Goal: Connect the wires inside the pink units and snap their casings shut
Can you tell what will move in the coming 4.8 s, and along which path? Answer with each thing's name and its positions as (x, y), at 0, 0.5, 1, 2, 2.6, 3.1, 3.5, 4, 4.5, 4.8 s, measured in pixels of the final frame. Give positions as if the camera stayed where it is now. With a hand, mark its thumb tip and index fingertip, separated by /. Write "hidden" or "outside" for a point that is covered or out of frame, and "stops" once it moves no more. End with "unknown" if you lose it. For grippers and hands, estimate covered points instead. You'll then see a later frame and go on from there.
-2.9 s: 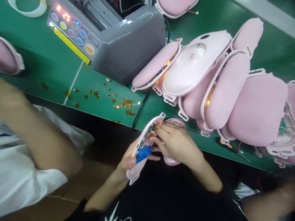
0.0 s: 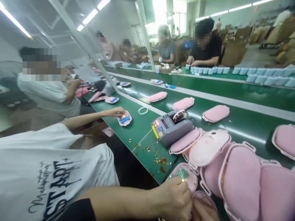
pale pink casing shell with circuit board and blue battery: (183, 178) (183, 178) (183, 178) (183, 178) (183, 178) (183, 178) (183, 178) (183, 178) (187, 163) (183, 162)
pink padded cover with red wires: (203, 206) hidden hidden outside outside outside outside (200, 220) (195, 215) (195, 213)
left hand: (190, 201)/(182, 204) (194, 195)/(182, 193) (176, 176)/(170, 182) (189, 199)/(185, 200) (191, 203)/(184, 201) (190, 201)/(181, 202) (180, 192)/(176, 195) (175, 180)/(168, 166) (178, 180)/(178, 162) (178, 179)/(178, 165)

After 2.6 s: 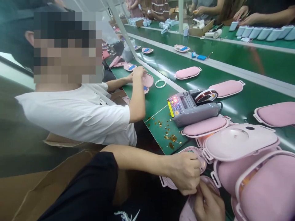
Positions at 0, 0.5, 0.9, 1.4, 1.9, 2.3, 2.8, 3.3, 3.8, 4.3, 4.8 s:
pale pink casing shell with circuit board and blue battery: (187, 161) (187, 161) (187, 161) (187, 161) (186, 167) (185, 165) (189, 167) (188, 173) (187, 177) stops
pink padded cover with red wires: (196, 203) (197, 203) (202, 205) (204, 205) (199, 196) (199, 194) (200, 192) (200, 193) (201, 194) stops
left hand: (196, 185)/(189, 179) (195, 182)/(187, 179) (187, 172)/(182, 171) (184, 160)/(180, 146) (187, 161)/(190, 145) (186, 159)/(189, 148) (188, 167)/(194, 158) (181, 187)/(195, 155) (177, 192)/(197, 159) unknown
right hand: (200, 188)/(193, 179) (201, 183)/(191, 174) (199, 181)/(193, 172) (200, 177)/(199, 166) (195, 172)/(192, 167) (194, 170)/(192, 164) (193, 175)/(193, 169) (194, 175)/(192, 171) (194, 176)/(192, 172) (194, 178)/(191, 173) (193, 179)/(192, 174)

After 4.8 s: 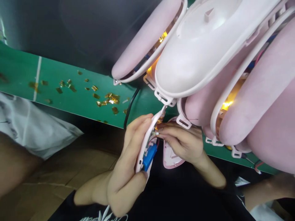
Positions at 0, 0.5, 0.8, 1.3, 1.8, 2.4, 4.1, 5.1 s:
pale pink casing shell with circuit board and blue battery: (148, 143) (148, 145) (150, 145) (150, 146) (151, 148) (150, 152) (141, 158) (150, 160)
pink padded cover with red wires: (174, 147) (176, 148) (178, 149) (179, 150) (180, 151) (179, 150) (167, 164) (175, 155)
left hand: (146, 167)/(153, 119) (149, 164)/(154, 118) (151, 166)/(155, 119) (147, 167)/(157, 121) (145, 167)/(164, 123) (148, 165)/(171, 124) (142, 177)/(156, 130) (145, 170)/(164, 134)
right hand: (160, 135)/(155, 132) (159, 136)/(156, 133) (161, 135)/(157, 133) (161, 135)/(155, 133) (165, 134)/(154, 138) (162, 135)/(156, 134) (171, 157)/(160, 159) (163, 145)/(159, 145)

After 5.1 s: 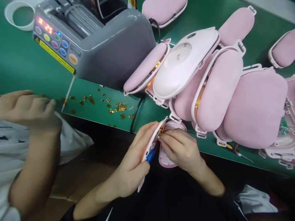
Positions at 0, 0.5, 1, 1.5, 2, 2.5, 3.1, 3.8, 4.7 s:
pale pink casing shell with circuit board and blue battery: (151, 149) (155, 143) (162, 143) (151, 149) (154, 147) (148, 155) (149, 160) (152, 156) (165, 166)
pink padded cover with red wires: (171, 145) (173, 141) (176, 140) (173, 144) (173, 147) (171, 143) (174, 150) (172, 145) (181, 155)
left hand: (147, 160)/(160, 125) (149, 162)/(164, 124) (156, 170)/(167, 123) (148, 161)/(160, 126) (148, 163)/(165, 129) (140, 173)/(143, 137) (146, 173)/(154, 143) (162, 167)/(148, 133) (178, 185)/(158, 141)
right hand: (161, 137)/(157, 138) (164, 140)/(158, 138) (165, 143)/(161, 142) (158, 137)/(155, 137) (159, 132)/(158, 133) (172, 152)/(183, 138) (174, 155)/(181, 137) (168, 130)/(166, 132) (188, 165)/(197, 162)

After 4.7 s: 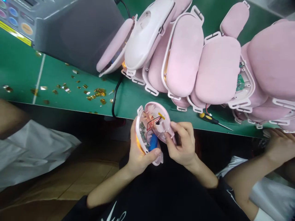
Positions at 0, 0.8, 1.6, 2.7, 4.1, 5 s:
pale pink casing shell with circuit board and blue battery: (147, 136) (144, 135) (147, 136) (144, 136) (141, 134) (145, 133)
pink padded cover with red wires: (159, 122) (155, 130) (159, 128) stops
left hand: (159, 149)/(140, 117) (159, 148)/(140, 117) (164, 157)/(144, 118) (162, 152)/(139, 117) (155, 150)/(136, 113) (162, 155)/(148, 121)
right hand: (169, 132)/(170, 121) (164, 141)/(162, 128) (163, 130)/(151, 120) (163, 129)/(156, 119) (157, 133)/(155, 109) (156, 138)/(158, 111)

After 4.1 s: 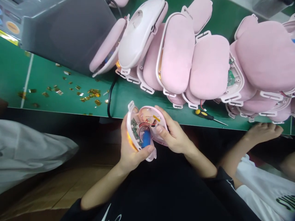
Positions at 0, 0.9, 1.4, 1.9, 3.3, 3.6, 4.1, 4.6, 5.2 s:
pale pink casing shell with circuit board and blue battery: (138, 132) (143, 131) (141, 132) (143, 137) (149, 133) (150, 132) (150, 130) (158, 133) (154, 131)
pink padded cover with red wires: (153, 124) (155, 124) (150, 134) (148, 147) (162, 132) (163, 131) (161, 125) (172, 126) (168, 126)
left hand: (153, 147)/(133, 112) (160, 152)/(145, 119) (155, 151)/(145, 115) (142, 164)/(141, 112) (163, 151)/(148, 116) (162, 147)/(145, 118) (160, 144)/(144, 115) (159, 144)/(156, 124) (161, 142)/(152, 118)
right hand: (155, 130)/(152, 106) (154, 135)/(154, 108) (158, 133)/(152, 114) (158, 144)/(148, 121) (161, 135)/(154, 117) (165, 126)/(155, 113) (164, 129)/(162, 128) (164, 126)/(168, 114) (165, 127)/(163, 117)

